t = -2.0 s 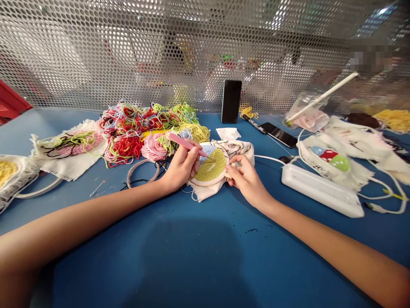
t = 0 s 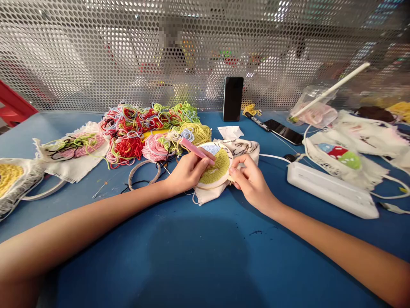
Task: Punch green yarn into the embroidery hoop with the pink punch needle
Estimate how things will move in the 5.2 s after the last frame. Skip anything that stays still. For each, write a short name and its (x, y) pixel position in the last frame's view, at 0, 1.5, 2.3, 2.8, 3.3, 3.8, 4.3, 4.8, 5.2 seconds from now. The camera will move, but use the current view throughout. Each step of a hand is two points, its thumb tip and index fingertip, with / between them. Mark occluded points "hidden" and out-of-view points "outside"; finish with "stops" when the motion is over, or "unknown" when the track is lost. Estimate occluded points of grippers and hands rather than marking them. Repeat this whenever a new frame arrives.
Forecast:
pink punch needle: (197, 151) (190, 149) (194, 157) (201, 160) (196, 156) (192, 155) (187, 153) (189, 154) (197, 161)
left hand: (210, 159)/(213, 164) (196, 148)/(197, 151) (205, 158)/(206, 163) (213, 163)/(216, 170) (211, 162)/(214, 170) (204, 158)/(206, 162) (198, 157)/(200, 160) (202, 158)/(203, 164) (209, 167)/(211, 173)

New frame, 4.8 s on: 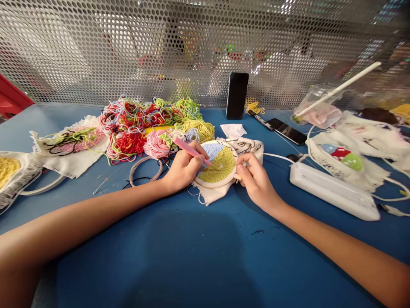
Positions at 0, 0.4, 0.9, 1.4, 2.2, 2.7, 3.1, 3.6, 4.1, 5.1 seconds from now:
pink punch needle: (193, 151) (200, 159) (202, 162) (204, 166) (200, 165) (205, 165) (206, 164) (206, 156) (195, 150) (207, 161)
left hand: (206, 156)/(207, 162) (213, 166)/(215, 172) (219, 171)/(224, 175) (222, 176)/(228, 174) (222, 172)/(219, 176) (221, 174)/(219, 167) (220, 172)/(219, 165) (219, 163)/(216, 167) (206, 151)/(206, 158) (217, 171)/(218, 175)
right hand: (237, 164)/(237, 167) (238, 166)/(237, 169) (238, 169)/(237, 171) (238, 167)/(237, 169) (233, 173)/(236, 173) (224, 183)/(236, 165) (227, 185)/(243, 168) (230, 184)/(241, 172) (232, 182)/(243, 174) (233, 185)/(243, 175)

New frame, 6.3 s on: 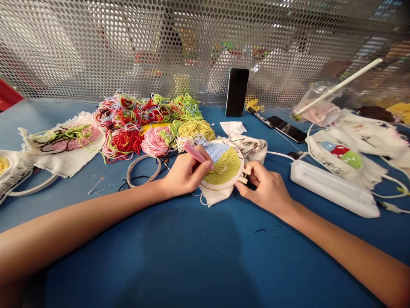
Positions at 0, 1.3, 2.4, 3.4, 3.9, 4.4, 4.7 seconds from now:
pink punch needle: (197, 156) (198, 152) (195, 150) (199, 148) (194, 145) (208, 162) (210, 159)
left hand: (213, 163)/(212, 170) (215, 162)/(214, 168) (212, 155)/(213, 163) (218, 155)/(217, 165) (213, 150)/(213, 159) (224, 169)/(226, 172) (225, 169)/(227, 171)

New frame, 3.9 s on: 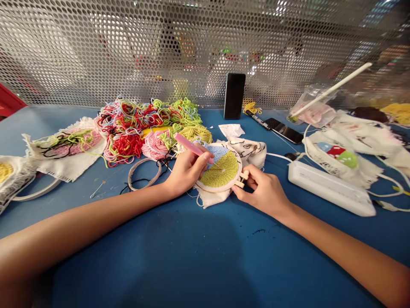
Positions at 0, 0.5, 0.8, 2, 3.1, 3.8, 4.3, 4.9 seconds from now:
pink punch needle: (193, 148) (207, 164) (209, 161) (202, 158) (193, 151) (198, 156) (206, 160) (194, 151)
left hand: (212, 153)/(211, 162) (223, 171)/(224, 174) (224, 171)/(226, 173) (215, 158)/(217, 162) (200, 144)/(196, 151) (208, 155)/(204, 158) (217, 160)/(219, 165) (205, 144)/(201, 153)

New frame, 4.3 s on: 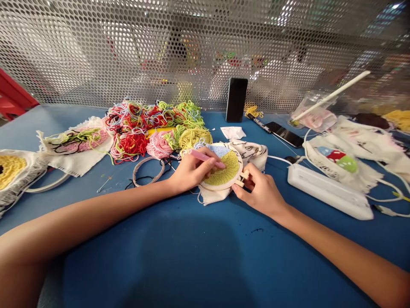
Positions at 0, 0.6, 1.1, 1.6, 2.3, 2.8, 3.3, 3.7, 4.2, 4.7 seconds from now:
pink punch needle: (208, 159) (196, 151) (201, 157) (210, 159) (199, 154) (212, 167) (193, 147) (196, 151) (211, 164) (193, 151)
left hand: (218, 159)/(220, 164) (207, 144)/(203, 153) (213, 158)/(211, 165) (221, 159)/(221, 169) (212, 153)/(208, 163) (225, 172)/(223, 176) (204, 143)/(204, 155) (207, 150)/(206, 161) (225, 173)/(222, 178) (205, 149)/(203, 159)

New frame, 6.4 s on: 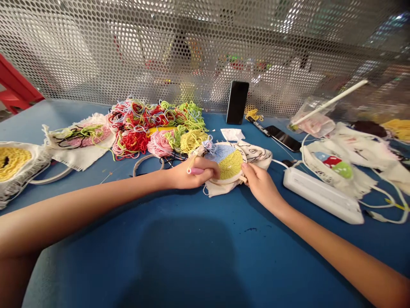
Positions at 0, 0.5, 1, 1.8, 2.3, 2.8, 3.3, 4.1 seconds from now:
pink punch needle: (197, 171) (207, 170) (207, 155) (228, 154) (230, 154) (226, 156) (227, 150) (192, 162)
embroidery hoop with blue and green stitching: (225, 163) (223, 166) (220, 164) (222, 174) (222, 174) (222, 174) (222, 174) (223, 167)
yellow-green yarn ball: (193, 141) (193, 141) (193, 141) (190, 137) (176, 131) (179, 137) (181, 143) (181, 143)
left hand: (212, 170)/(221, 178) (201, 174)/(221, 162) (205, 134)/(223, 128) (138, 9)/(159, 29) outside/(151, 2) (210, 157)/(198, 153) (226, 165)/(222, 167) (207, 161)/(208, 167)
right hand: (241, 164)/(247, 178) (240, 172)/(260, 181) (234, 170)/(241, 170) (213, 149)/(220, 165) (216, 149)/(222, 164) (211, 149)/(216, 159) (219, 153)/(210, 147) (240, 163)/(249, 174)

